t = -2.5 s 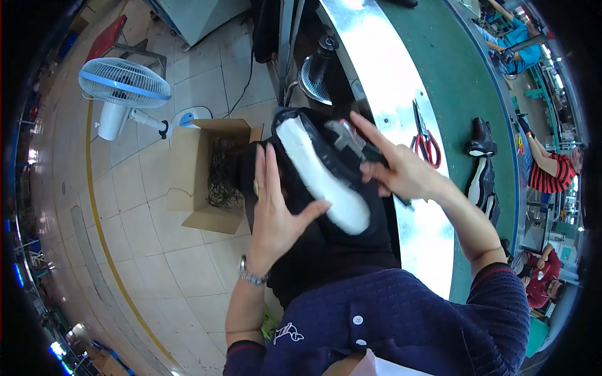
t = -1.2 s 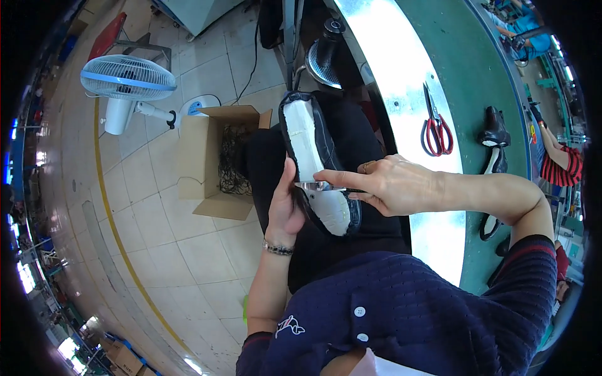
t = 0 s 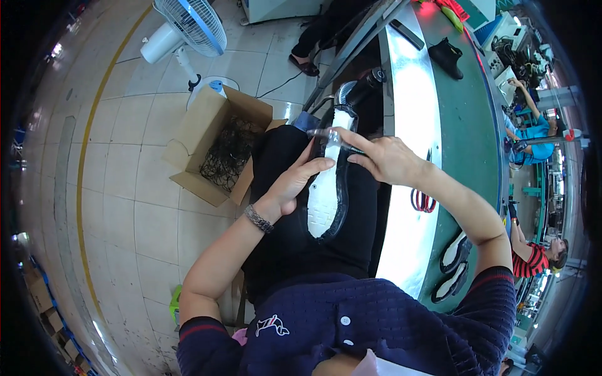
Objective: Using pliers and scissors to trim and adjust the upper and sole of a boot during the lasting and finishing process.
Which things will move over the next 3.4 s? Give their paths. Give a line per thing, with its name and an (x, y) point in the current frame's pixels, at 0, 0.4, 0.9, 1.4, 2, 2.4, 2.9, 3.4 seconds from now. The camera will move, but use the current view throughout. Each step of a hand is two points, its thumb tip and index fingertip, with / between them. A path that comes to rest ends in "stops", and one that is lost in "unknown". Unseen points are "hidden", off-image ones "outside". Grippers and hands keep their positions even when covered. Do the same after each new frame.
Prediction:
green-handled lasting pliers: (344, 143) (341, 150) (343, 163) (343, 199) (352, 149) (341, 175) (325, 189) (330, 227)
left hand: (329, 161)/(321, 139) (332, 173)/(322, 144) (318, 173)/(317, 154) (309, 176)/(316, 159) (323, 181)/(314, 155) (328, 189)/(310, 151) (332, 218)/(314, 175) (331, 225)/(334, 210)
right hand: (354, 157)/(336, 122) (357, 168)/(336, 134) (359, 182)/(339, 147) (375, 197)/(329, 194) (360, 175)/(335, 140) (350, 190)/(324, 158) (356, 198)/(313, 177) (345, 235)/(300, 234)

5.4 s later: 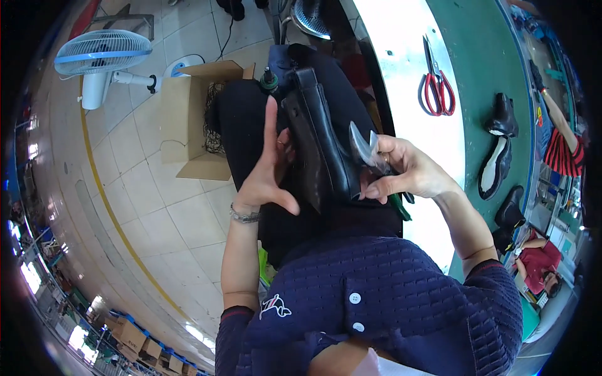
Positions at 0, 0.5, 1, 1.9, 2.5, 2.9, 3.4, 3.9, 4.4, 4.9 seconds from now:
black ankle boot with white insole: (318, 141) (319, 154) (316, 166) (300, 135) (316, 149) (315, 161) (332, 185) (263, 182) (365, 55) (498, 88)
green-handled lasting pliers: (376, 164) (375, 196) (363, 186) (388, 143) (424, 148) stops
left hand: (306, 212)/(272, 99) (321, 132)/(305, 114) (316, 144)/(305, 130) (286, 100)/(288, 107) (309, 121)/(303, 116) (302, 142)/(298, 114) (272, 122)/(330, 143) (242, 86)/(267, 134) (230, 113)/(269, 104) (224, 125)/(262, 115)
right hand: (369, 183)/(362, 168) (363, 185)/(366, 210) (352, 206)/(393, 201) (379, 146)/(388, 150) (327, 204)/(341, 144) (325, 220)/(332, 152) (371, 188)/(357, 158) (360, 209)/(345, 157) (415, 117)/(413, 102) (481, 73)/(488, 72)

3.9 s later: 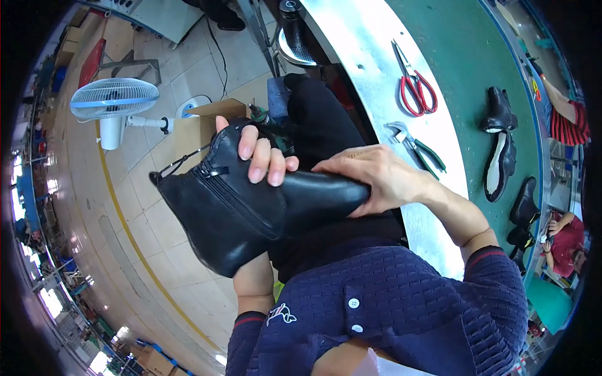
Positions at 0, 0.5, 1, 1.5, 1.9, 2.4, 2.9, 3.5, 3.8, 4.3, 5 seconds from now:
black ankle boot with white insole: (254, 199) (334, 73) (484, 72) (484, 83) stops
black ankle boot with white insole: hidden outside outside outside outside outside (330, 102) (301, 141) (315, 123) (259, 155) (270, 136)
green-handled lasting pliers: (414, 146) (414, 146) (414, 146) (414, 146) (414, 146) (414, 146) (414, 146) (414, 146) (414, 146) (416, 149) (286, 100)
short black string: hidden hidden hidden hidden hidden hidden hidden hidden hidden (238, 132) (261, 113)
left hand: (226, 122)/(244, 157) (229, 146)/(260, 134) (226, 156)/(258, 145) (237, 145)/(267, 148) (247, 143)/(272, 140) (330, 123)/(325, 87) (340, 185)/(300, 105) (317, 192)/(289, 142) (325, 182)/(299, 138) (251, 152)/(252, 143) (237, 92)/(241, 82)
right hand: (345, 215)/(320, 168) (384, 119)/(383, 107) (462, 61)/(469, 59) outside outside unknown

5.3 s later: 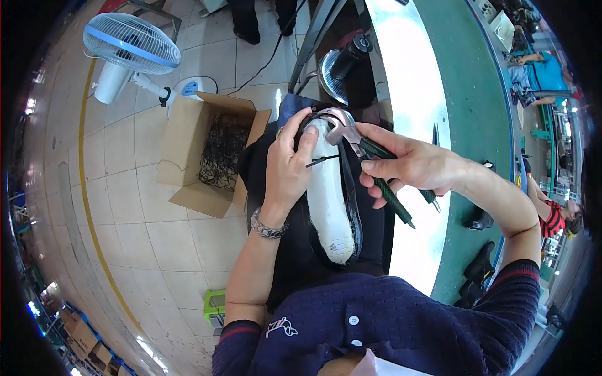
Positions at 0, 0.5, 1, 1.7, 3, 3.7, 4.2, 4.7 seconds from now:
black ankle boot with white insole: (331, 191) (334, 193) (331, 190) (328, 191) (320, 195) (324, 193) (335, 195) (333, 199)
green-handled lasting pliers: (365, 155) (363, 156) (362, 137) (359, 115) (411, 128) stops
red-handled scissors: (436, 141) (436, 141) (436, 141) (436, 141) (431, 168) (374, 237) (386, 229) (427, 208)
short black string: (323, 160) (324, 161) (321, 160) (319, 156) (310, 154) (314, 154) (323, 149) (310, 164)
left hand: (312, 128)/(310, 114) (313, 130)/(310, 113) (311, 123)/(309, 113) (307, 128)/(307, 110) (315, 194)/(289, 160) (318, 194)/(289, 163) (328, 166)/(308, 136) (307, 166)/(307, 158)
right hand: (362, 163)/(349, 131) (365, 171)/(353, 129) (378, 155)/(364, 102) (362, 141)/(357, 85) (427, 187)/(438, 179) (398, 239)/(352, 252) (372, 241)/(373, 246) (421, 218)/(432, 212)

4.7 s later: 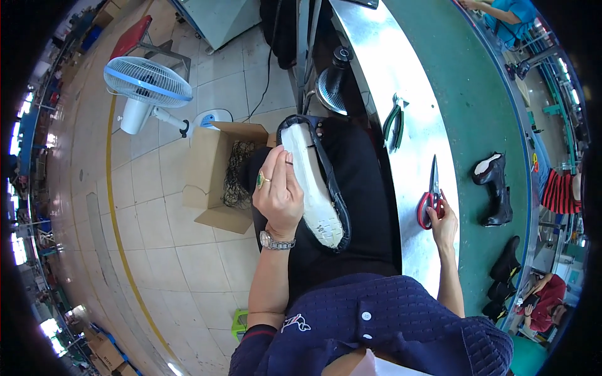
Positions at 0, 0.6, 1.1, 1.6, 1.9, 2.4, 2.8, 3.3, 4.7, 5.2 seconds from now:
black ankle boot with white insole: (313, 183) (322, 179) (342, 119) (342, 118) (346, 126) (349, 128) (346, 125) (345, 126) (334, 130) (338, 130)
green-handled lasting pliers: (394, 120) (394, 120) (389, 108) (420, 113) (385, 124) (383, 133) (379, 116) (398, 88) (387, 114) (373, 144)
short black string: (289, 156) (189, 157) hidden hidden hidden hidden hidden hidden hidden hidden
left hand: (287, 158)/(285, 152) (194, 163)/(180, 153) (348, 106)/(339, 91) (342, 79)/(325, 92) (352, 149)/(334, 87) (351, 152)/(349, 113) (353, 149)/(349, 115) (353, 146)/(349, 113) (355, 142)/(347, 111) (333, 120)/(331, 99)
right hand: (429, 208)/(441, 201) (338, 223)/(341, 188) (374, 117)/(398, 101) (413, 117)/(411, 100) (390, 137)/(375, 105) (389, 148)/(382, 117) (382, 126)/(374, 93) (391, 103)/(388, 75) (381, 119)/(378, 92) (377, 146)/(365, 129)

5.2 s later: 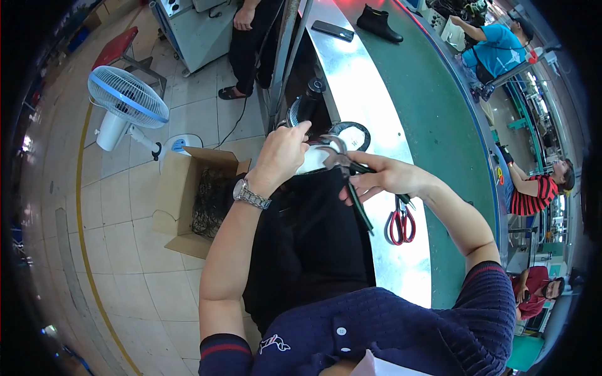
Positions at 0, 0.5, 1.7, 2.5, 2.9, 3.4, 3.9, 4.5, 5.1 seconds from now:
black ankle boot with white insole: (315, 157) (317, 161) (315, 155) (288, 209) (281, 213) (286, 211) (286, 217) (284, 215) (288, 208)
green-handled lasting pliers: (348, 169) (346, 178) (323, 154) (331, 176) (298, 205) (295, 229) (280, 165) (284, 194) (310, 233)
left hand: (310, 148)/(308, 128) (313, 182)/(310, 145) (307, 177)/(294, 144) (296, 227)/(257, 195) (259, 224)/(253, 219) (259, 210)/(267, 193) (275, 202)/(263, 180) (280, 216)/(261, 187) (250, 227)/(276, 211)
right hand: (352, 171)/(340, 156) (347, 188)/(338, 164) (327, 168)/(321, 127) (332, 191)/(327, 147) (314, 215)/(292, 184) (321, 237)/(287, 215) (292, 176)/(256, 155) (299, 204)/(265, 179) (334, 230)/(289, 236)

